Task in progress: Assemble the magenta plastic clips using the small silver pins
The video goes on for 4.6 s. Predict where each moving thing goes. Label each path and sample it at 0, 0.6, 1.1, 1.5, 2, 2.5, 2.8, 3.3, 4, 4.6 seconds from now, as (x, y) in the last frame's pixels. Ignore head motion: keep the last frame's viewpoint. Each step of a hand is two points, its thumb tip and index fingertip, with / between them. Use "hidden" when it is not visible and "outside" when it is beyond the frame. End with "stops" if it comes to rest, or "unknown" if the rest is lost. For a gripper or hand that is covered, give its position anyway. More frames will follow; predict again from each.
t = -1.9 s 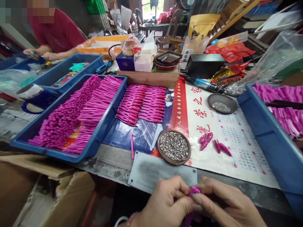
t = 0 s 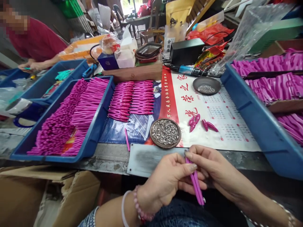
magenta two-legged plastic clip body: (196, 183) (212, 179) (205, 173) (201, 172) (200, 172) (189, 161) (189, 151) (194, 155) (198, 169) (193, 168)
left hand: (200, 164)/(195, 167) (213, 159)/(220, 172) (201, 154)/(208, 161) (200, 152)/(205, 159) (200, 152)/(204, 159) (203, 161)/(190, 156) (197, 160)/(188, 158) (201, 161)/(192, 162) (206, 154)/(200, 155) (181, 145)/(201, 157)
right hand: (186, 153)/(192, 162) (202, 151)/(210, 161) (193, 147)/(200, 156) (191, 146)/(198, 155) (191, 145)/(198, 154) (187, 150)/(191, 153) (186, 153)/(189, 158) (191, 156)/(194, 161) (188, 142)/(196, 149) (184, 144)/(191, 153)

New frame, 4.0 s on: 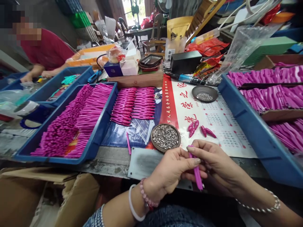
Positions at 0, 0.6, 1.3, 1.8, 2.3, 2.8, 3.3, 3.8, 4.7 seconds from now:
magenta two-legged plastic clip body: (197, 173) (192, 172) (186, 178) (186, 180) (189, 179) (186, 176) (185, 176) (184, 177) (187, 173)
glossy magenta plastic cap: (210, 133) (210, 133) (209, 131) (208, 163) (194, 163) (191, 159) (191, 160) (189, 161) (192, 156)
left hand: (204, 158)/(199, 159) (181, 149)/(200, 161) (182, 162)/(197, 177) (186, 165)/(194, 180) (187, 165)/(195, 178) (184, 163)/(192, 175) (183, 163)/(192, 174) (181, 163)/(190, 174) (184, 160)/(194, 172)
right hand: (188, 147)/(195, 154) (184, 148)/(190, 157) (209, 131)/(207, 130) (203, 161)/(201, 162) (192, 148)/(190, 160) (192, 148)/(187, 155) (187, 147)/(194, 158) (183, 147)/(193, 159) (191, 143)/(189, 153)

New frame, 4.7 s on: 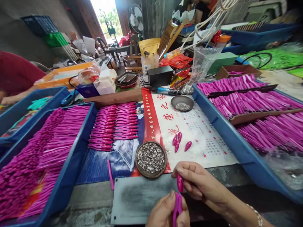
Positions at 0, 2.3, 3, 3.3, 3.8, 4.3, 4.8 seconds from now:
magenta two-legged plastic clip body: (178, 208) hidden (140, 201) (144, 202) (152, 203) (154, 206) (156, 209)
glossy magenta plastic cap: (180, 183) hidden (140, 180) (144, 181) (153, 182) (156, 183) (156, 186)
right hand: (176, 168)/(177, 178) (151, 157)/(149, 158) (146, 160)/(152, 164) (149, 184)/(149, 188) (163, 191)/(154, 183) (163, 193)/(158, 187) (154, 189)/(148, 179)

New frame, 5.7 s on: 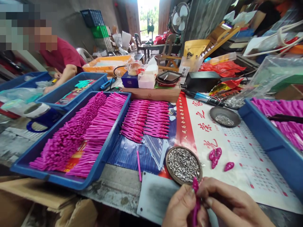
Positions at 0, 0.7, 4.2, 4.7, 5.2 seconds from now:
magenta two-legged plastic clip body: (196, 212) outside hidden hidden (187, 218)
glossy magenta plastic cap: (196, 188) (210, 206) hidden hidden (188, 194)
left hand: (191, 188)/(200, 202) (204, 201)/(215, 226) unknown
right hand: (202, 193)/(199, 197) (204, 188)/(208, 197) (186, 158)/(188, 165) (197, 181)/(190, 179) (196, 203)/(194, 204)

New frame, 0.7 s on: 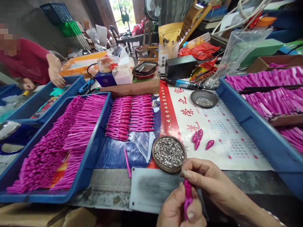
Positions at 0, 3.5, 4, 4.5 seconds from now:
magenta two-legged plastic clip body: (187, 207) hidden hidden (172, 203)
glossy magenta plastic cap: (187, 188) hidden hidden (171, 181)
right hand: (181, 173)/(187, 179) (169, 147)/(171, 153) (174, 168)/(171, 167) (177, 188)/(176, 189)

